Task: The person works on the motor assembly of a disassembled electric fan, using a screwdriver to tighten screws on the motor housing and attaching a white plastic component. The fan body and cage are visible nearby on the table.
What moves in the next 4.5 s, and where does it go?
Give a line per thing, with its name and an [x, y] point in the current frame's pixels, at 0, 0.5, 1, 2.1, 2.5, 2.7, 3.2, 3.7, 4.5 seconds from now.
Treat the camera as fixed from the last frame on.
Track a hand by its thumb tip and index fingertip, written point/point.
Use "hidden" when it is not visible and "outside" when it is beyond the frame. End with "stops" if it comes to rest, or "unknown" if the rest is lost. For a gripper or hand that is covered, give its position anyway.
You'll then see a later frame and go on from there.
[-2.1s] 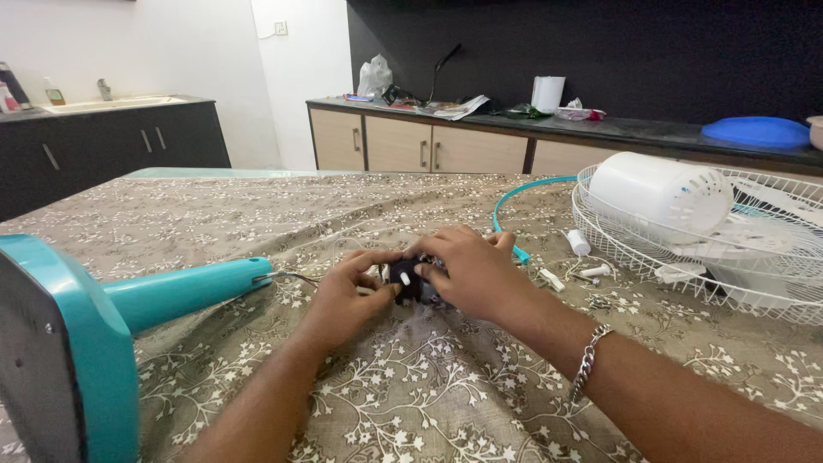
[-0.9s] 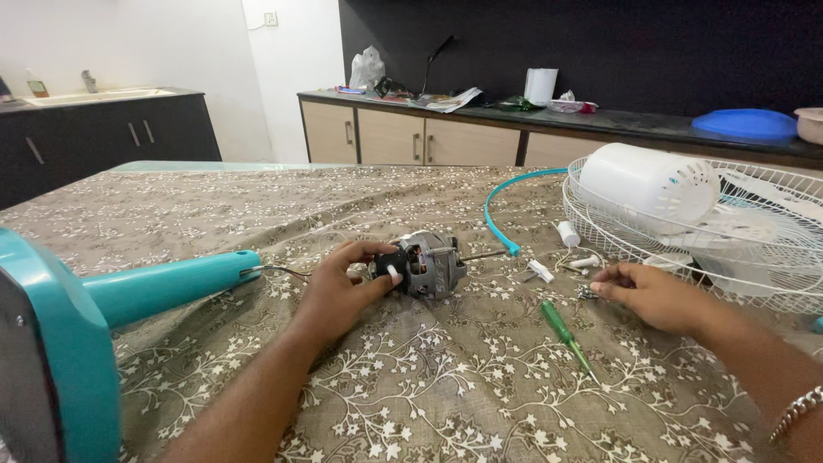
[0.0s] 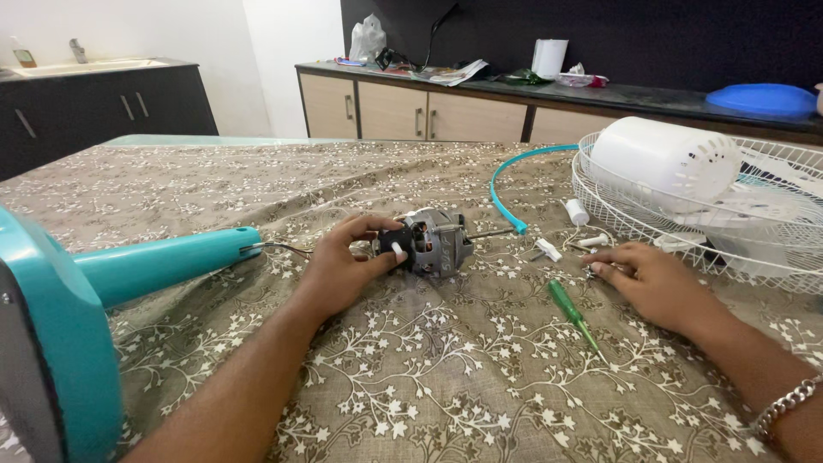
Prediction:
left hand: [401, 260]/[398, 231] [400, 263]/[397, 232] [399, 261]/[398, 233] [402, 260]/[401, 232] [401, 261]/[401, 233] [401, 261]/[400, 233] [402, 263]/[401, 233] [406, 271]/[400, 235] [384, 255]/[399, 230]
right hand: [599, 273]/[588, 268] [594, 280]/[586, 271] [596, 274]/[595, 269] [591, 274]/[587, 270] [600, 274]/[597, 272] [602, 267]/[599, 260] [583, 274]/[587, 270] [566, 255]/[571, 254] [581, 255]/[576, 250]

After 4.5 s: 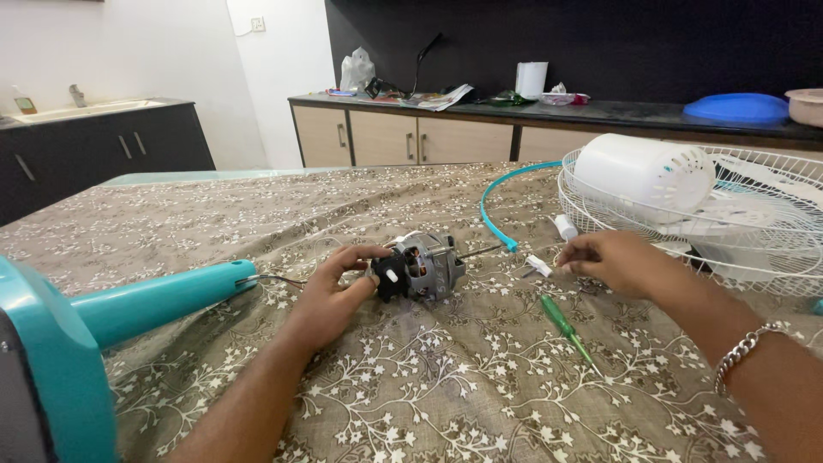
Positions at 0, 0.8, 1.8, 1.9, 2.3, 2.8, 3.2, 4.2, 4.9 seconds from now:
small metal screw: hidden hidden hidden hidden [570, 271] hidden hidden [413, 301] hidden
left hand: [376, 280]/[390, 255] [397, 300]/[389, 257] [374, 281]/[386, 250] [373, 283]/[383, 254] [379, 284]/[390, 251] [385, 292]/[390, 252] [381, 294]/[386, 251] [396, 316]/[402, 265] [397, 317]/[407, 260]
right hand: [569, 270]/[565, 265] [582, 298]/[588, 295] [584, 289]/[587, 277] [583, 288]/[584, 276] [584, 269]/[571, 261] [572, 264]/[576, 261] [577, 276]/[580, 280] [422, 300]/[416, 296] [402, 310]/[394, 306]

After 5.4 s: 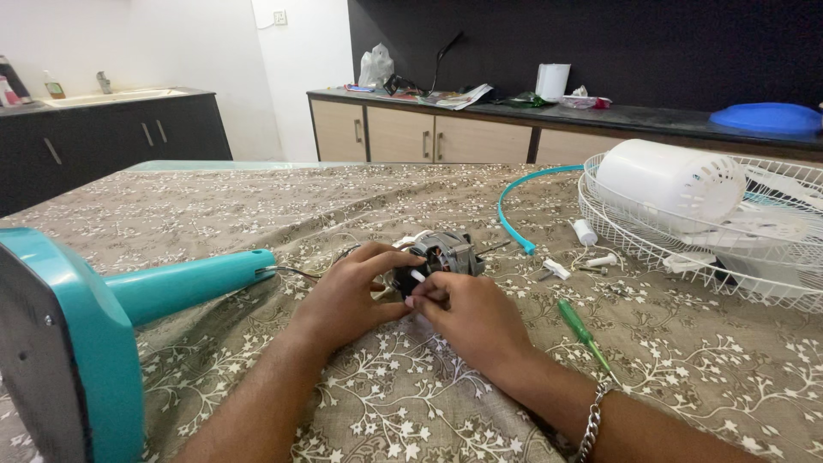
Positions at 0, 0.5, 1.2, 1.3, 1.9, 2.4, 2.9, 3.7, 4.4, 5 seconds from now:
fan motor with black gearbox: [436, 257] [440, 268] [438, 264] [435, 263] [432, 260] [430, 259] [432, 231] [434, 249] [437, 256] [434, 260]
green screwdriver: [584, 336] [584, 336] [441, 326] [435, 334] [456, 280] [466, 288] [479, 245] [457, 256] stops
left hand: [416, 310]/[422, 262] [417, 315]/[425, 259] [411, 312]/[421, 260] [414, 311]/[420, 255] [418, 306]/[422, 254] [417, 293]/[413, 240] [423, 274]/[398, 221] [436, 291]/[419, 238] [434, 293]/[418, 238] [436, 296]/[420, 244]
right hand: [415, 304]/[421, 302] [524, 301]/[558, 284] [430, 343]/[457, 333] [424, 349]/[451, 341] [469, 294]/[470, 274] [471, 294]/[472, 279] [496, 243]/[494, 230] [450, 263]/[464, 240] [453, 263]/[467, 241] [457, 260]/[472, 241]

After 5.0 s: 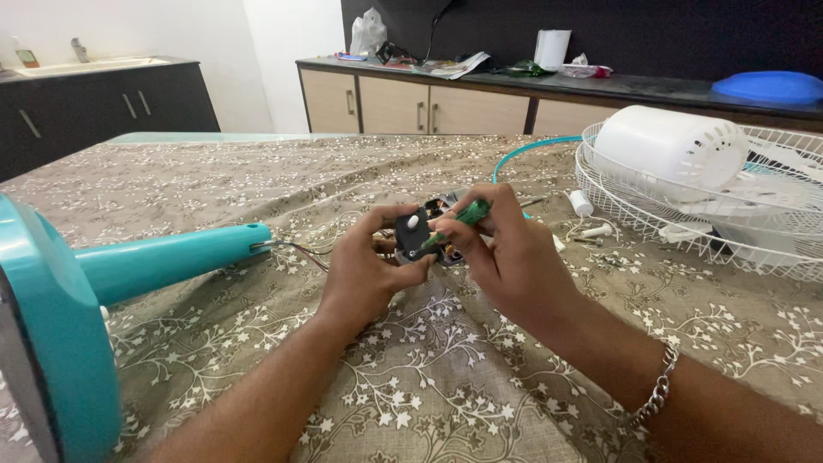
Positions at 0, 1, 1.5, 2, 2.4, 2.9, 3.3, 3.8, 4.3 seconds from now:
fan motor with black gearbox: [427, 230] [414, 232] [403, 227] [392, 229] [406, 233] stops
green screwdriver: [454, 224] [419, 222] [399, 223] [403, 229] [405, 234] [405, 225] [401, 229] [403, 223] [406, 218]
left hand: [430, 267]/[413, 215] [425, 262]/[405, 211] [416, 250]/[395, 207] [413, 251]/[391, 214] [417, 259]/[394, 212] [417, 260]/[397, 212] [416, 261]/[396, 215] [415, 258]/[397, 214] [414, 257]/[397, 207]
right hand: [451, 229]/[467, 210] [417, 211]/[403, 168] [400, 204]/[380, 175] [399, 233]/[383, 198] [407, 212]/[389, 171] [402, 217]/[390, 173] [406, 225]/[388, 190] [403, 223]/[389, 184] [406, 219]/[393, 180]

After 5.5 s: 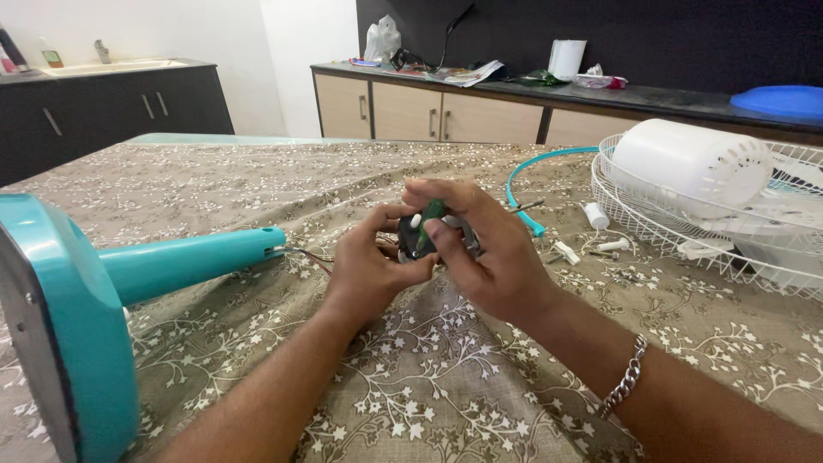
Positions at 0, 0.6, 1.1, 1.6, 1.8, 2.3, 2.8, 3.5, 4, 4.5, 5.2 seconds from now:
fan motor with black gearbox: [424, 235] [424, 237] [424, 238] [445, 238] [449, 237] [455, 244] [461, 242] [468, 250] stops
green screwdriver: [430, 224] [439, 219] [442, 217] [489, 246] [471, 264] [466, 274] [463, 279] [469, 288] [481, 292] [492, 302] [471, 297]
left hand: [432, 264]/[411, 218] [432, 265]/[410, 213] [432, 263]/[411, 212] [445, 276]/[432, 219] [441, 277]/[431, 221] [448, 285]/[439, 226] [448, 291]/[440, 226] [457, 298]/[455, 234] [455, 299]/[453, 237] [462, 301]/[456, 239] [462, 307]/[460, 241]
right hand: [435, 229]/[420, 187] [427, 230]/[434, 180] [426, 234]/[436, 189] [461, 257]/[480, 259] [479, 273]/[497, 280] [476, 287]/[511, 292] [469, 284]/[482, 312] [482, 295]/[497, 314] [480, 301]/[494, 316] [482, 297]/[478, 314] [481, 303]/[481, 325]

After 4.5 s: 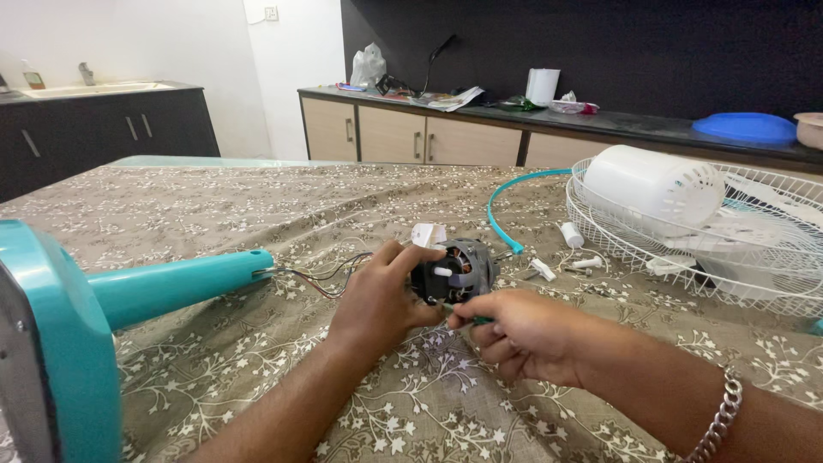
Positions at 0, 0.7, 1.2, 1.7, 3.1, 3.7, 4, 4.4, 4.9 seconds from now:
green screwdriver: [473, 316] [453, 311] [489, 333] [488, 332] [575, 344] stops
left hand: [444, 316]/[438, 256] [444, 321]/[442, 258] [443, 326]/[437, 261] [437, 321]/[437, 263] [431, 323]/[433, 265] [437, 322]/[437, 257] [431, 326]/[428, 256] stops
right hand: [463, 311]/[459, 328] [462, 317]/[463, 339] [453, 306]/[453, 321] [464, 306]/[466, 322] [609, 285]/[605, 275] [591, 298]/[589, 276] [603, 301]/[588, 290] [591, 295]/[589, 288] [596, 296]/[591, 288]

